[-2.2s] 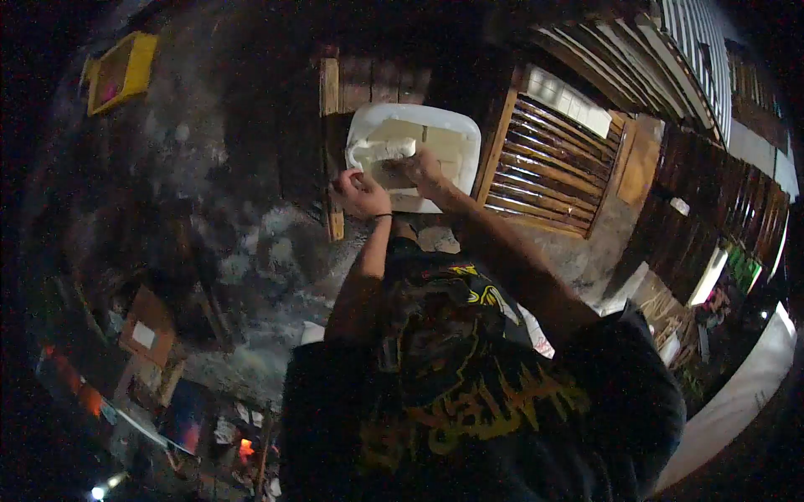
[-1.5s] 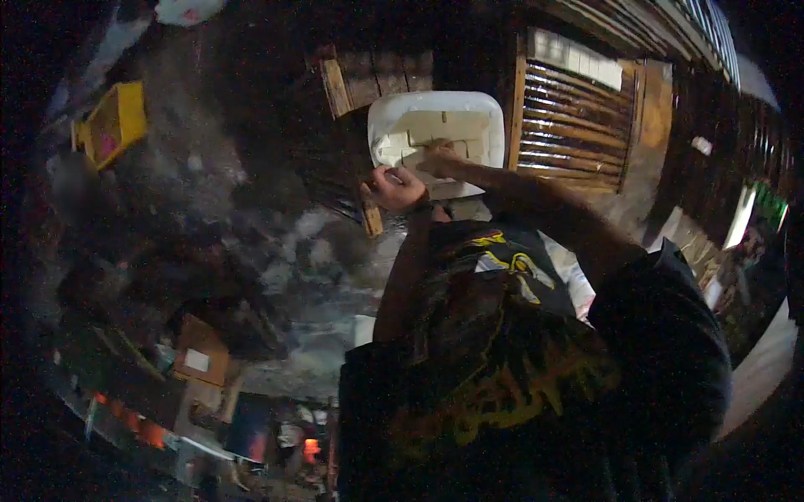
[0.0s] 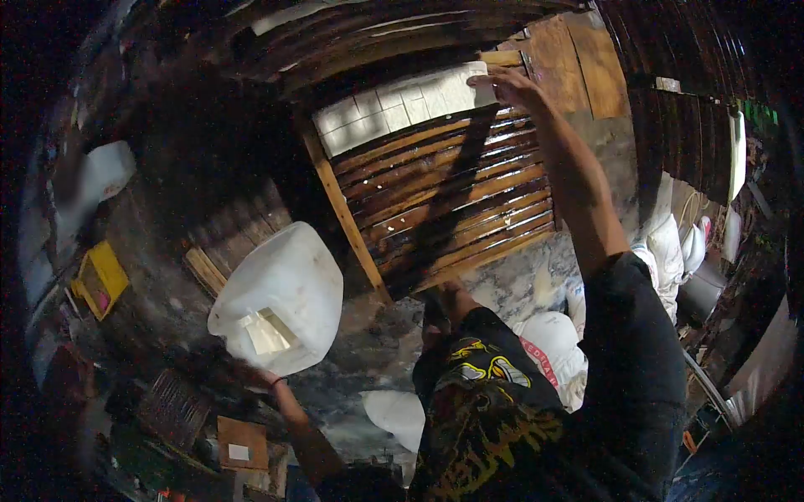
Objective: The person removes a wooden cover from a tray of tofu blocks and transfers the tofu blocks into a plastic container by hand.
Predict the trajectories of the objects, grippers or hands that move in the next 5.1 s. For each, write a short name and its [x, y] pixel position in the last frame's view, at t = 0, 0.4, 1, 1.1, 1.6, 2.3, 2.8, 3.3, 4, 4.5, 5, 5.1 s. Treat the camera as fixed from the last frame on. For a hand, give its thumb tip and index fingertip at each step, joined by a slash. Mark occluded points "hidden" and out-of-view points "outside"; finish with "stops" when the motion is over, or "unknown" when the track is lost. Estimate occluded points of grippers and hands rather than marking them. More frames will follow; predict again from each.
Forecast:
bunch of white tofu blocks: [472, 85] [501, 136] [245, 380] [234, 360] [276, 343] [297, 316] [273, 373] hidden hidden hidden hidden hidden
bunch of white tofu blocks: [438, 94] [438, 94] [438, 94] [438, 94] [438, 94] [438, 94] [438, 94] [438, 94] [432, 91] [448, 221] [227, 392] [235, 372]
left hand: [236, 356]/[239, 356] [241, 360]/[241, 360] [250, 351]/[248, 350] [253, 350]/[250, 349] [255, 356]/[250, 357] [251, 355]/[248, 354] [245, 353]/[245, 351] [241, 358]/[243, 358] [241, 362]/[240, 361] [244, 356]/[242, 354] stops
right hand: [485, 77]/[473, 78] [492, 127]/[485, 120] [259, 372]/[255, 349] [254, 358]/[251, 338] [288, 347]/[291, 339] [304, 325]/[306, 318] [299, 360]/[287, 354] [451, 75]/[468, 74] [446, 84]/[435, 78] [444, 208]/[441, 196] [251, 371]/[239, 351] [261, 355]/[250, 337]

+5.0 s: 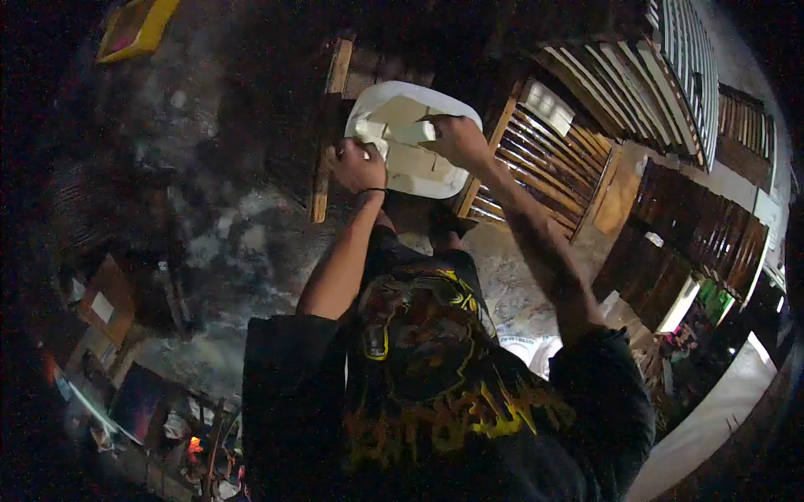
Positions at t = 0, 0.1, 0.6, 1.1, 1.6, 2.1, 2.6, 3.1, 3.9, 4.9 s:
bunch of white tofu blocks: [412, 132] [409, 132] [436, 159] [437, 160] [436, 163] hidden hidden hidden hidden hidden
bunch of white tofu blocks: [562, 120] [562, 120] [562, 120] [562, 120] [562, 120] [562, 120] [551, 118] [561, 116] [483, 153] [396, 119]
left hand: [364, 142]/[356, 141] [367, 143]/[360, 141] [362, 141]/[355, 139] [366, 141]/[359, 139] [374, 149]/[366, 147] [359, 144]/[354, 145] [353, 142]/[347, 146] [347, 143]/[341, 147] [358, 141]/[351, 139] [364, 143]/[359, 141]
right hand: [424, 146]/[428, 125] [417, 150]/[418, 130] [432, 157]/[434, 144] [433, 157]/[440, 142] [431, 156]/[431, 152] [569, 134]/[565, 134] [557, 114]/[556, 111] [559, 114]/[555, 110] [484, 145]/[465, 140] [381, 105]/[380, 102]

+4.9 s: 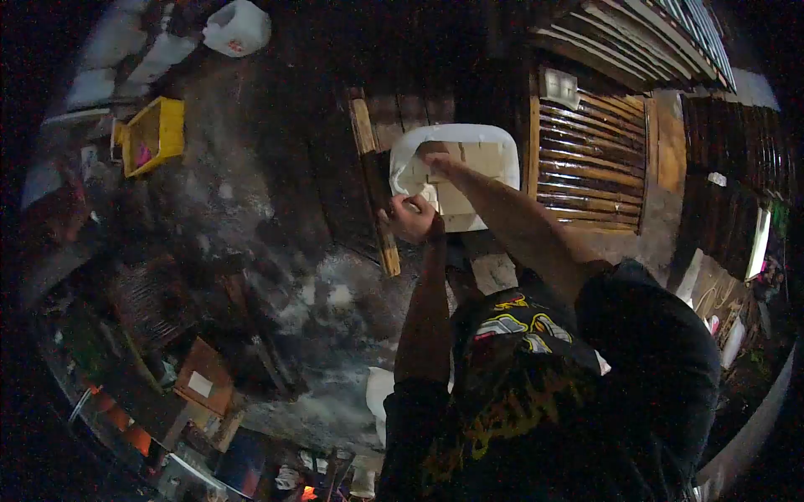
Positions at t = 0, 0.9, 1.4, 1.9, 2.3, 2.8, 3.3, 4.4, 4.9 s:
bunch of white tofu blocks: [567, 88] [567, 88] [567, 88] [567, 88] [567, 88] [568, 88] [565, 86] [591, 124] [533, 180]
right hand: [414, 151]/[412, 148] [413, 158]/[413, 154] [417, 169]/[425, 165] [577, 116]/[576, 121] [568, 84]/[567, 78] [568, 89]/[563, 86] [562, 92]/[555, 89] [590, 132]/[582, 123] [526, 175]/[513, 178]

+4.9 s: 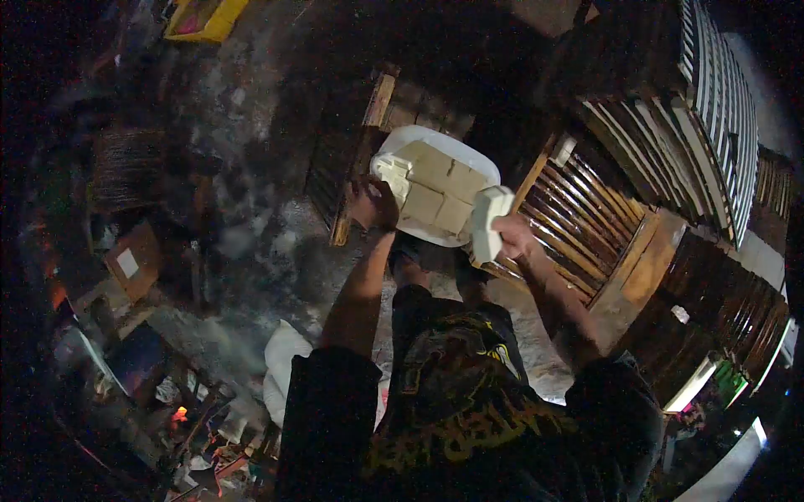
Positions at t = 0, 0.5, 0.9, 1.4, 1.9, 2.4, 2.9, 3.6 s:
bunch of white tofu blocks: [490, 222] [413, 167] [437, 163] [439, 165] hidden hidden hidden hidden
small bunch of white tofu blocks: [564, 151] [564, 151] [564, 151] [564, 151] [564, 151] [568, 161] [444, 196] [432, 201]
right hand: [489, 216]/[477, 213] [433, 180]/[428, 163] [448, 150]/[441, 148] [437, 152]/[449, 151] [486, 177]/[486, 164] [565, 137]/[568, 137] [448, 176]/[441, 171] [423, 199]/[424, 187]

